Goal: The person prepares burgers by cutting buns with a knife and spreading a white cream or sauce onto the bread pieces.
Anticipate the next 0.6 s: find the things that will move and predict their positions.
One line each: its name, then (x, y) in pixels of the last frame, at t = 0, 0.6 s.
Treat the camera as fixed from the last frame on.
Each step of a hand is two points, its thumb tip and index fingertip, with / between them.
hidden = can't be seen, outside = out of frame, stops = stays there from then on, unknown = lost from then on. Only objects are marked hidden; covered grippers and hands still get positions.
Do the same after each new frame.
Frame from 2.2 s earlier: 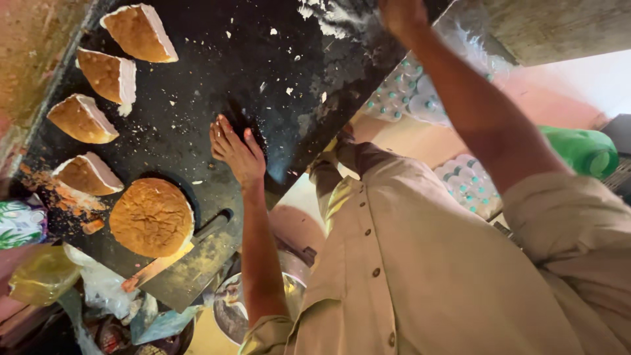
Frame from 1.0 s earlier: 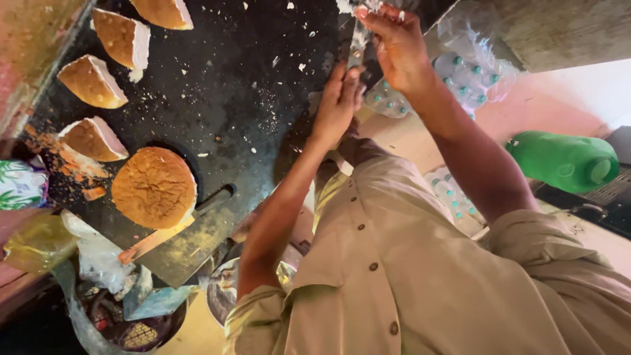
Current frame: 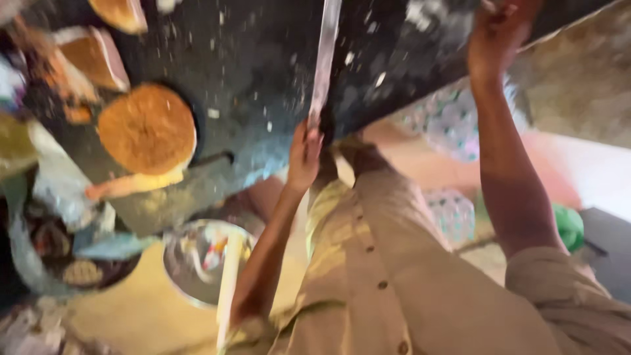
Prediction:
left hand: (312, 129)/(315, 120) (95, 135)/(67, 148)
right hand: (448, 8)/(458, 15) (309, 87)/(320, 83)

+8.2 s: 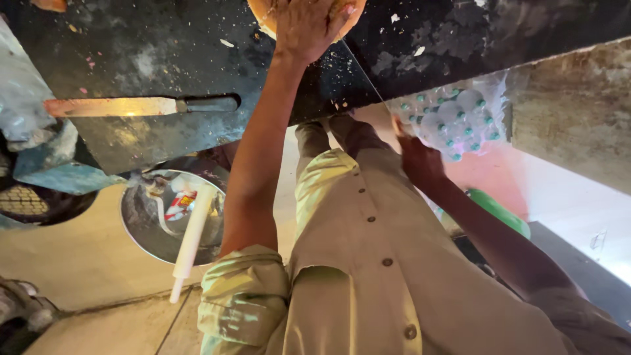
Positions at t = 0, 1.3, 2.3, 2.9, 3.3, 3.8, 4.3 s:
long serrated knife with wooden handle: (381, 99) (570, 123) (443, 36) (327, 43) outside (405, 81) (559, 105)
large round golden bun: (306, 12) outside stops
left hand: (350, 7)/outside outside outside outside outside outside outside
right hand: (404, 144)/(399, 120) (564, 73)/(578, 51) (441, 63)/(451, 34) (332, 59)/(305, 40) (344, 16)/outside (408, 96)/(390, 76) (514, 75)/(515, 69)

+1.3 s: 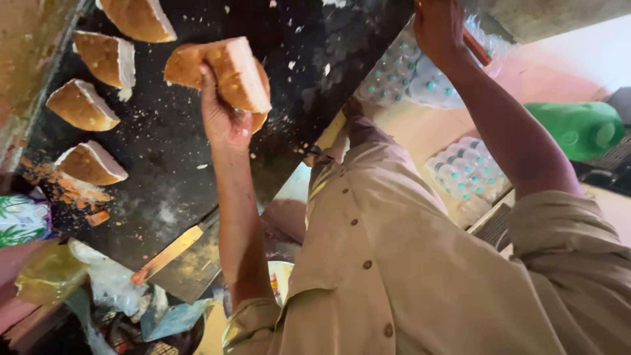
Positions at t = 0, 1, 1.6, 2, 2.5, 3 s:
long serrated knife with wooden handle: (465, 37) (262, 103) (188, 176) (172, 138) (272, 143) (443, 32)
quarter wedge of bun: (238, 75) (199, 120) (115, 196) (119, 192) (147, 135) (222, 89)
left hand: (198, 76)/(216, 55) (165, 131)/(181, 104) (82, 205)/(92, 183) (83, 198)/(96, 176) (121, 144)/(134, 122) (192, 100)/(207, 80)
right hand: (422, 9)/outside (283, 113)/(260, 102) (203, 178)/(171, 188) (184, 154)/(147, 156) (288, 146)/(254, 151) (387, 41)/(383, 38)

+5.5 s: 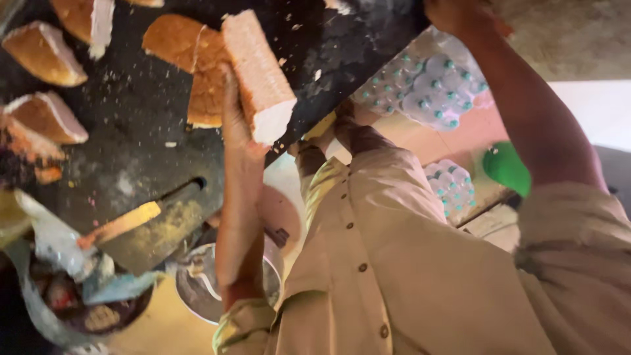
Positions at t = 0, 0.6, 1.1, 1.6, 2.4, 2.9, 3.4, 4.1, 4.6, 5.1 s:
long serrated knife with wooden handle: hidden (269, 91) (139, 143) (89, 134) (104, 145) (146, 168) (253, 128) (291, 90) (180, 118) (142, 133)
quarter wedge of bun: (258, 75) (214, 120) (91, 184) (76, 200) (88, 186) (70, 168) (98, 131) (172, 125) (129, 152) (88, 170)
left hand: (223, 74)/(254, 54) (177, 121)/(202, 94) (45, 190)/(70, 164) (28, 202)/(57, 177) (33, 181)/(65, 154) (14, 159)/(55, 143) (58, 120)/(86, 104) (129, 123)/(157, 101) (83, 151)/(105, 124) (35, 173)/(71, 142)

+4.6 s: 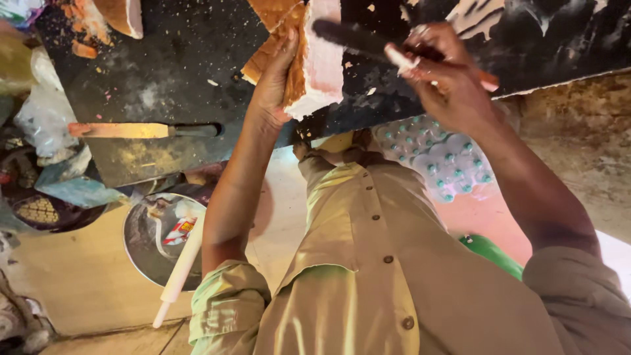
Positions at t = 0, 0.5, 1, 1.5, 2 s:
long serrated knife with wooden handle: (399, 53) (364, 47) (336, 71) (317, 81) (397, 91)
quarter wedge of bun: (317, 59) (288, 53) (260, 42) (246, 45) (201, 40)
left hand: (290, 34)/(312, 23) (256, 27)/(290, 20) (226, 17)/(267, 14) (204, 15)/(247, 8) (188, 22)/(178, 12)
right hand: (409, 70)/(402, 69) (370, 74)/(357, 63) (349, 92)/(341, 91) (322, 91)/(298, 87) (406, 122)/(409, 122)

